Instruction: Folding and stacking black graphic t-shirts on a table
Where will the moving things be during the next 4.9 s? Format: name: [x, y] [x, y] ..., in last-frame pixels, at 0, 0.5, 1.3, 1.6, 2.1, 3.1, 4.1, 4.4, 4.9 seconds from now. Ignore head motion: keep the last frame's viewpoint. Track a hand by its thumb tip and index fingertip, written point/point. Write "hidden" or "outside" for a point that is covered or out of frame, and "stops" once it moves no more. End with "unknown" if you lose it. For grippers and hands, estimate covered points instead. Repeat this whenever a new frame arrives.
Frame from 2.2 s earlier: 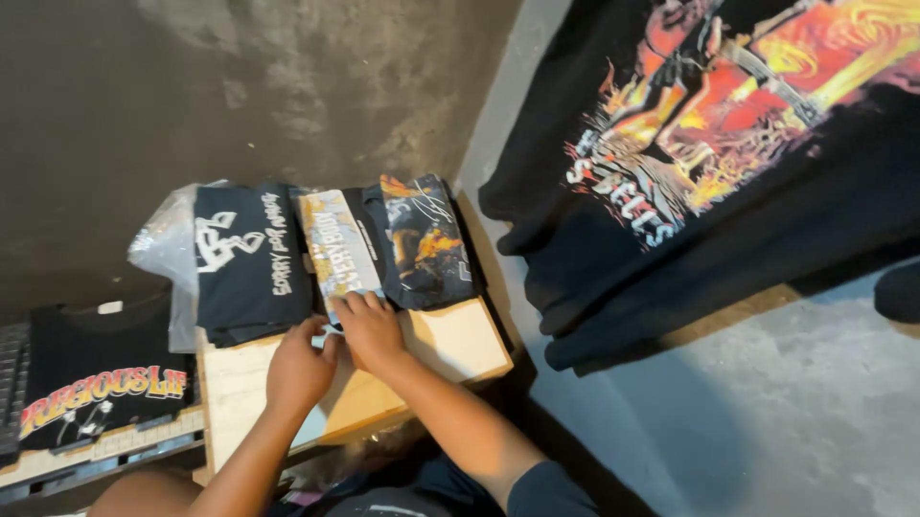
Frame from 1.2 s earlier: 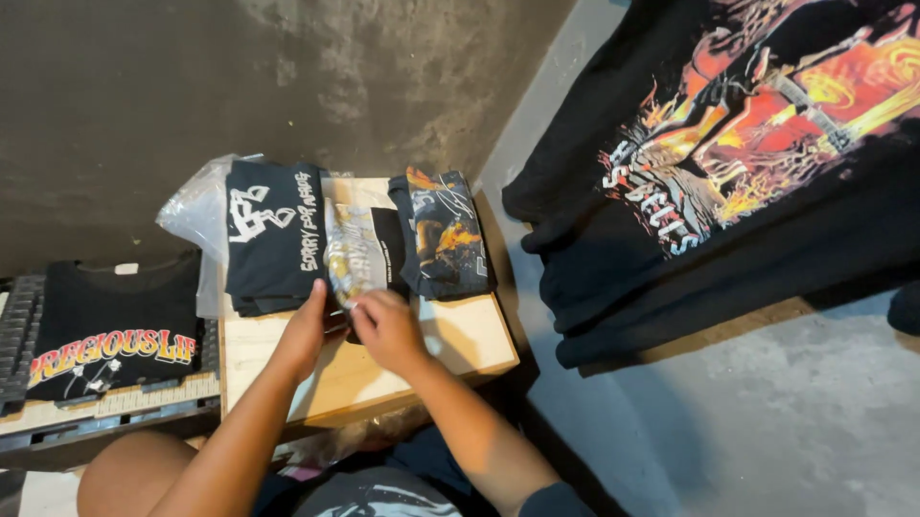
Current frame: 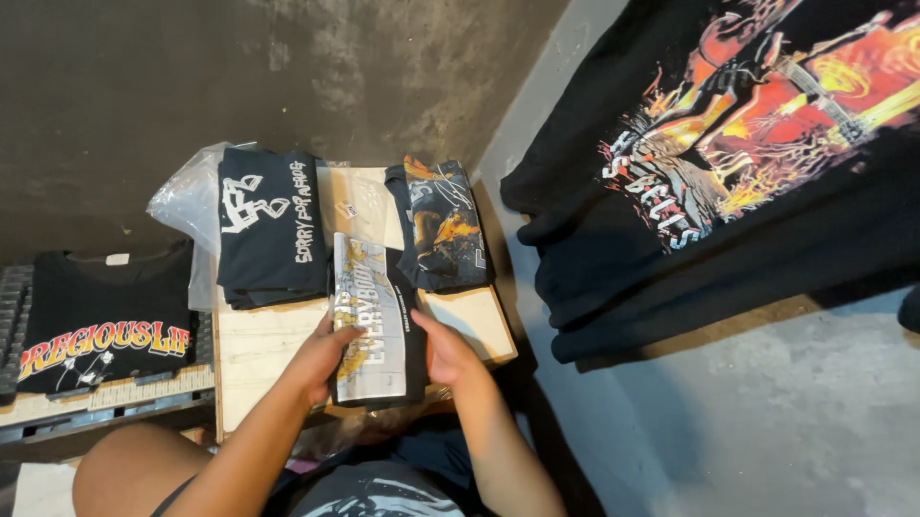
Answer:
black t-shirt with EVERYBODY map print: [377, 322] [358, 318] [357, 313] [376, 287] [361, 302] [368, 311] [369, 307] [366, 308] [360, 302]
left hand: [364, 328]/[350, 306] [332, 310]/[329, 296] [354, 304]/[339, 288] [413, 299]/[425, 278] [367, 344]/[366, 315] [365, 232]/[356, 218] [362, 336]/[367, 327] [354, 298]/[360, 303] [350, 311]/[318, 303]
right hand: [408, 309]/[393, 321] [389, 321]/[409, 277] [370, 309]/[373, 287] [425, 292]/[407, 281] [377, 300]/[377, 281] [376, 310]/[373, 291] [355, 232]/[346, 229] [374, 275]/[368, 262] [376, 329]/[385, 292]

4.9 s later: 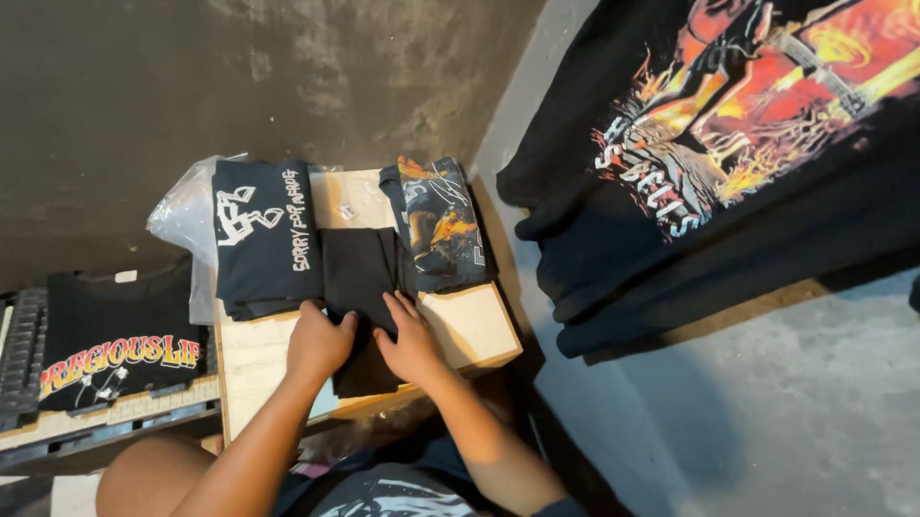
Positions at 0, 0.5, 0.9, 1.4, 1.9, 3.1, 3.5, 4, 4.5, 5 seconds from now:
black t-shirt with EVERYBODY map print: [361, 306] [409, 294] [368, 295] [364, 294] [367, 296] [430, 223] stops
black t-shirt with white SORRY print: [267, 236] [267, 236] [267, 236] [267, 236] [267, 236] [267, 236] [267, 236] [274, 241] [294, 249] [296, 241]
left hand: [352, 315]/[321, 309] [430, 333]/[424, 286] [382, 354]/[380, 330] [352, 317]/[349, 304] [349, 329]/[346, 313] [422, 264]/[405, 254] [290, 255]/[278, 237] [257, 284]/[235, 273] [288, 303]/[261, 286] [299, 320]/[249, 272]
right hand: [378, 332]/[385, 295] [437, 286]/[416, 280] [402, 318]/[419, 297] [390, 309]/[413, 285] [364, 308]/[400, 268] [458, 238]/[481, 220] [373, 284]/[383, 259] [316, 271]/[326, 267] [316, 271]/[338, 264] [320, 249]/[351, 239]

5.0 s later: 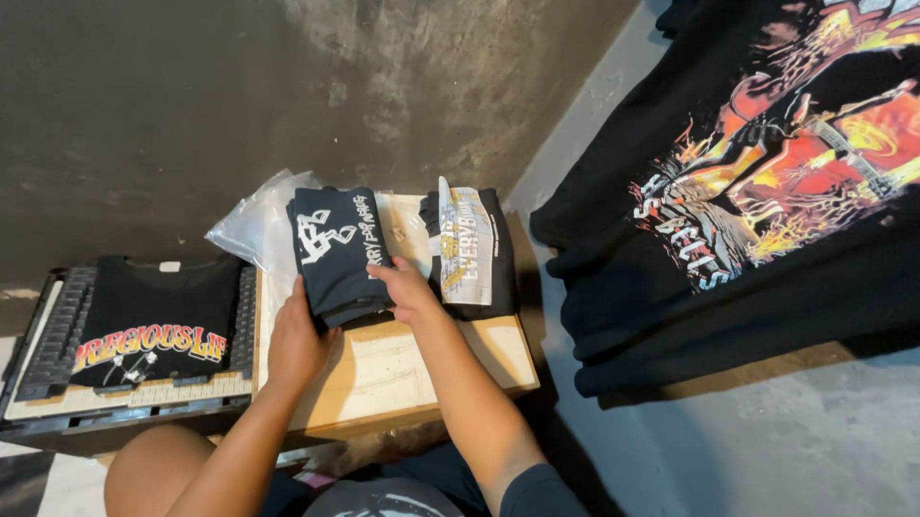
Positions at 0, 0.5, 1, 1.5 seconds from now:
left hand: [333, 329]/[296, 277] [334, 329]/[323, 290] [330, 333]/[320, 294] [319, 300]/[321, 293]
right hand: [362, 264]/[388, 258] [366, 275]/[381, 252] [359, 251]/[380, 243] [365, 271]/[356, 270]

